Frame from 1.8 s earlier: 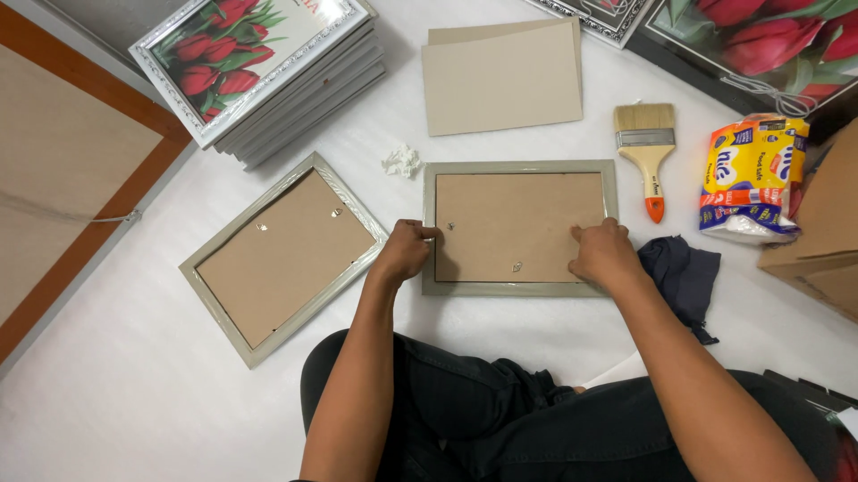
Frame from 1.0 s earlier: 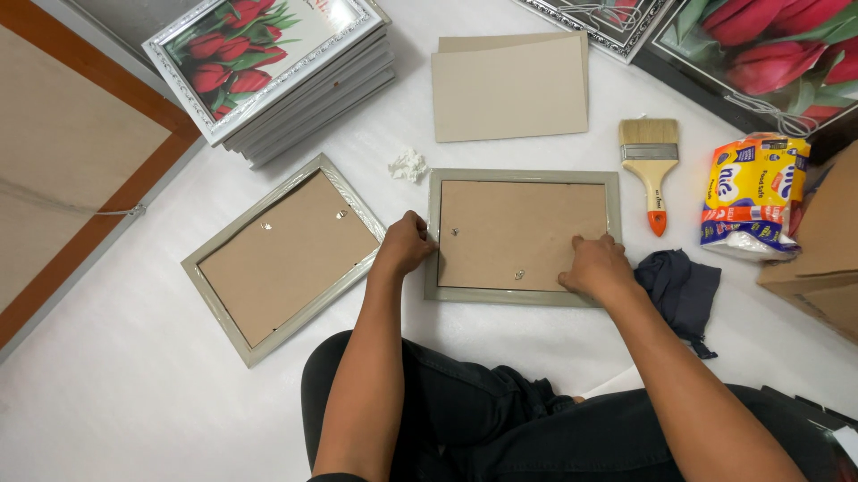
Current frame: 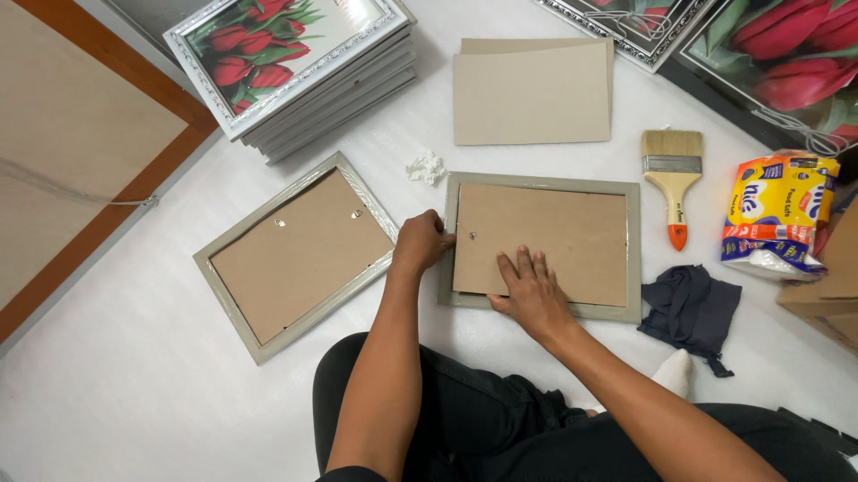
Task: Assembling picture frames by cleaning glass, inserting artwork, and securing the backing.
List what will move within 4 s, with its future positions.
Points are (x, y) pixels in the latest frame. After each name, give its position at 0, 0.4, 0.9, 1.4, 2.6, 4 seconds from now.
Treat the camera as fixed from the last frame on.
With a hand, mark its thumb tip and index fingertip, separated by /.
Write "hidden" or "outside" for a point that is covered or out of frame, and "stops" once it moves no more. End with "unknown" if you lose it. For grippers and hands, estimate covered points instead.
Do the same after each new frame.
silver picture frame with skyscraper print: (540, 246) (540, 246) (541, 246) (544, 242) (541, 235) (554, 203)
left hand: (460, 240)/(440, 235) (459, 239)/(441, 234) (459, 241)/(441, 234) (466, 243)/(443, 230) (482, 279)/(452, 222) (453, 198)/(447, 192)
right hand: (492, 296)/(502, 255) (491, 296)/(501, 255) (492, 296)/(501, 262) (644, 262)/(639, 245) (592, 293)/(632, 245) (655, 199)/(662, 198)

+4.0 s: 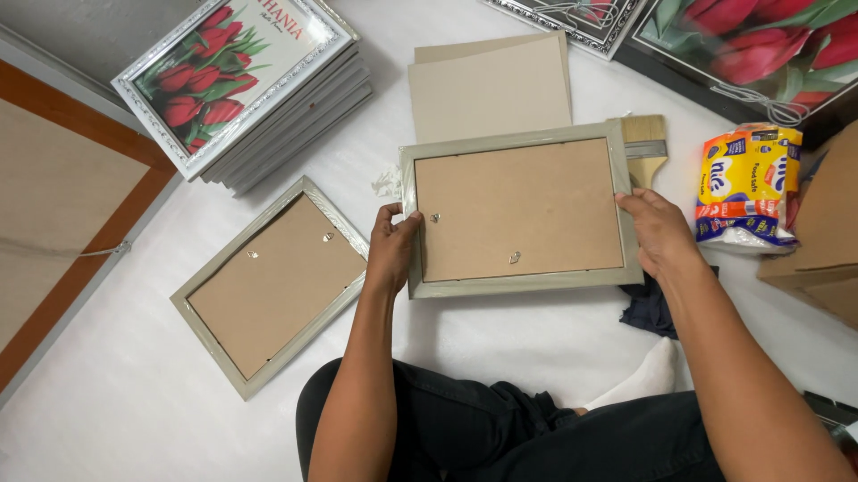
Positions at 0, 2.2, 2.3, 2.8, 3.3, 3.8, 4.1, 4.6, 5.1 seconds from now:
silver picture frame with skyscraper print: (519, 209) (473, 147) (431, 166) (337, 177) (316, 213) (270, 285) (268, 283) (275, 289) (274, 288)
left hand: (416, 216)/(411, 209) (303, 194)/(353, 196) (262, 212)/(325, 198) (201, 238)/(257, 219) (252, 216)/(222, 187) (306, 198)/(303, 192) (280, 195)/(288, 192) (288, 197)/(304, 199) (314, 197)/(313, 200)
right hand: (618, 194)/(627, 191) (551, 84)/(538, 64) (512, 119)/(527, 112) (418, 230)/(414, 183) (437, 209)/(431, 197) (362, 265)/(352, 263) (341, 260)/(339, 257) (356, 261)/(362, 246) (369, 278)/(381, 253)

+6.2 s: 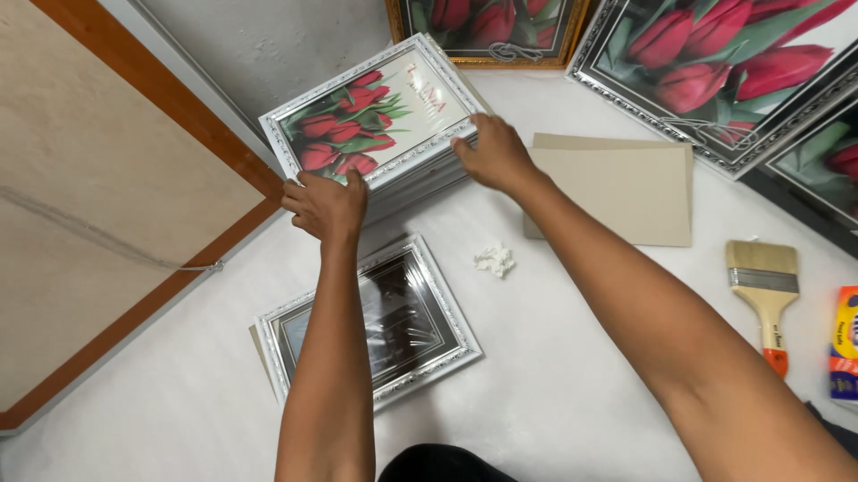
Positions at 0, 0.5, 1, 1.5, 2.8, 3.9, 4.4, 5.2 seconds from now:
silver picture frame with red tulip print: (373, 120) (371, 131) (582, 264) (720, 325) (639, 376) stops
left hand: (348, 169)/(312, 180) (307, 167)/(311, 194) (442, 260)/(453, 278) (481, 296)/(524, 300) (519, 341)/(507, 313) (519, 350)/(499, 327) (525, 341)/(502, 321) (517, 329)/(501, 331)
right hand: (455, 144)/(475, 122) (463, 114)/(478, 115) (732, 273)/(726, 260) outside/(814, 328) (724, 386)/(721, 373) (719, 386)/(731, 368) (719, 388)/(734, 379) (713, 399)/(706, 401)

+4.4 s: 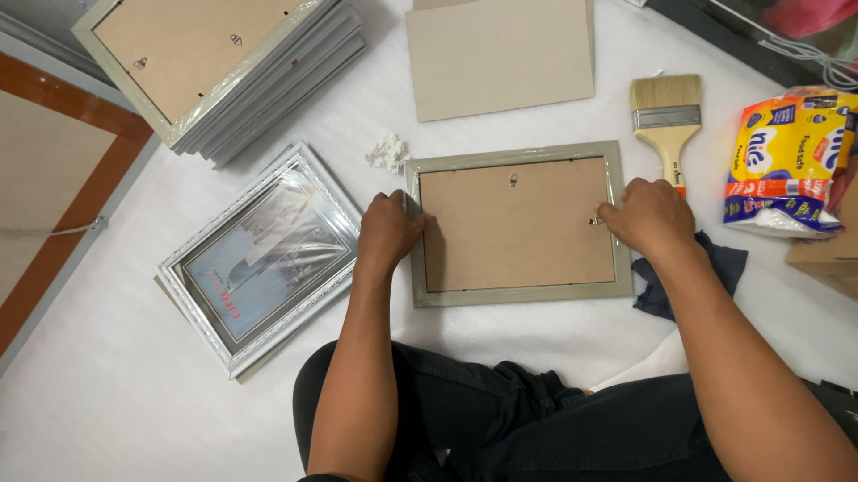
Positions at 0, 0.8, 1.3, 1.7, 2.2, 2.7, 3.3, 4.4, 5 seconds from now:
red utility knife: hidden hidden hidden hidden hidden outside outside (662, 137) (622, 174)
left hand: (422, 219)/(401, 205) (415, 209)/(403, 215) (416, 208)/(406, 214) (429, 210)/(409, 217) (433, 207)/(408, 219) (430, 207)/(401, 213) (436, 211)/(404, 208) (452, 210)/(422, 190) (456, 201)/(430, 180)
right hand: (608, 214)/(626, 202) (610, 226)/(605, 230) (611, 225)/(606, 226) (740, 156)/(738, 160) outside outside outside (657, 156)/(669, 162) (637, 193)/(628, 163)

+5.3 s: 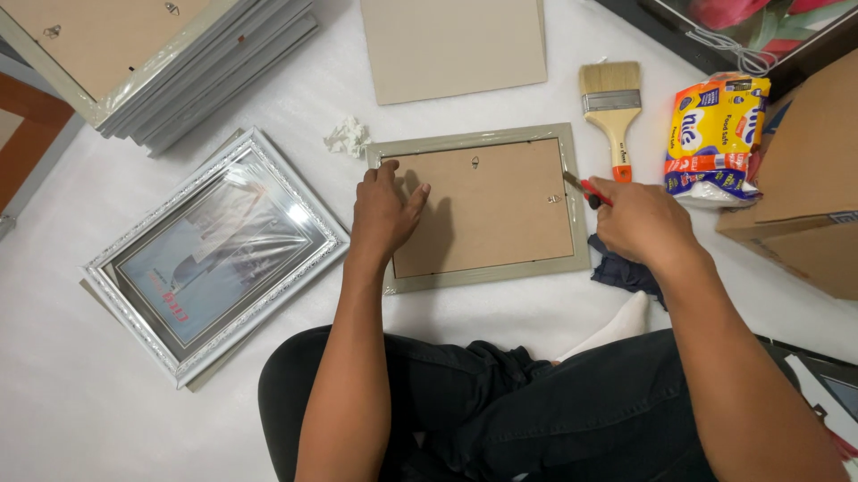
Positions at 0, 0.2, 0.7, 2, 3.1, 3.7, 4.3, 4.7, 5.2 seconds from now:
red utility knife: (594, 194) (600, 213) (607, 229) (417, 196) (434, 286) (492, 269) (504, 261) (555, 257) (619, 245)
left hand: (424, 186)/(394, 167) (419, 184)/(389, 163) (412, 181)/(382, 161) (397, 210)/(381, 196) (398, 215)/(380, 192) stops
right hand: (608, 211)/(598, 184) (624, 237)/(600, 213) (626, 254)/(606, 229) (432, 218)/(427, 190) (478, 291)/(450, 278) (542, 268)/(507, 261) (555, 257)/(521, 262) (620, 258)/(573, 254) (695, 247)/(647, 244)

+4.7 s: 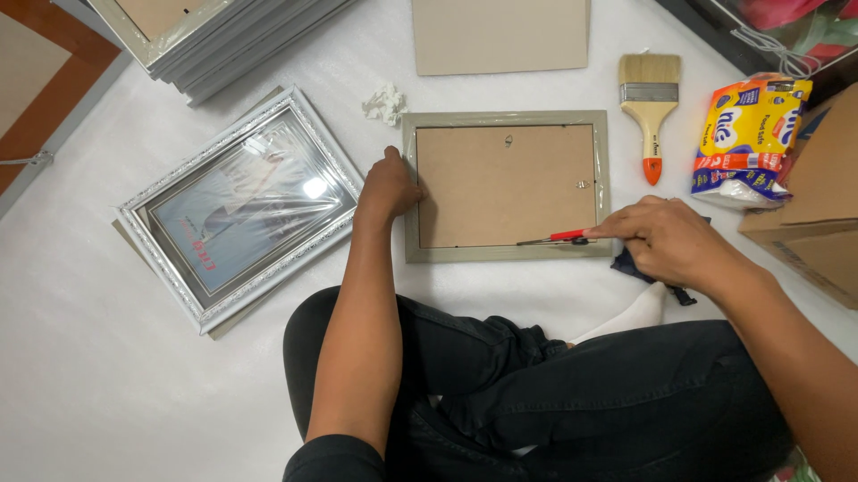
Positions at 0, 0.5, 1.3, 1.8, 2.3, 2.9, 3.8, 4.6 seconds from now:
red utility knife: (576, 237) (640, 231) (530, 200) (539, 221) (526, 207) (535, 204) (639, 186) (639, 186)
left hand: (421, 197)/(397, 168) (422, 196)/(398, 167) (514, 160)/(520, 151) (528, 172)/(533, 173) (505, 164)/(517, 165) (526, 178)/(509, 156) (407, 196)/(395, 188) (416, 204)/(399, 188)
right hand: (641, 242)/(593, 237) (717, 238)/(668, 233) (543, 197)/(532, 192) (537, 195)/(526, 197) (537, 187)/(521, 205) (554, 198)/(532, 180) (582, 189)/(587, 191) (581, 193)/(578, 193)

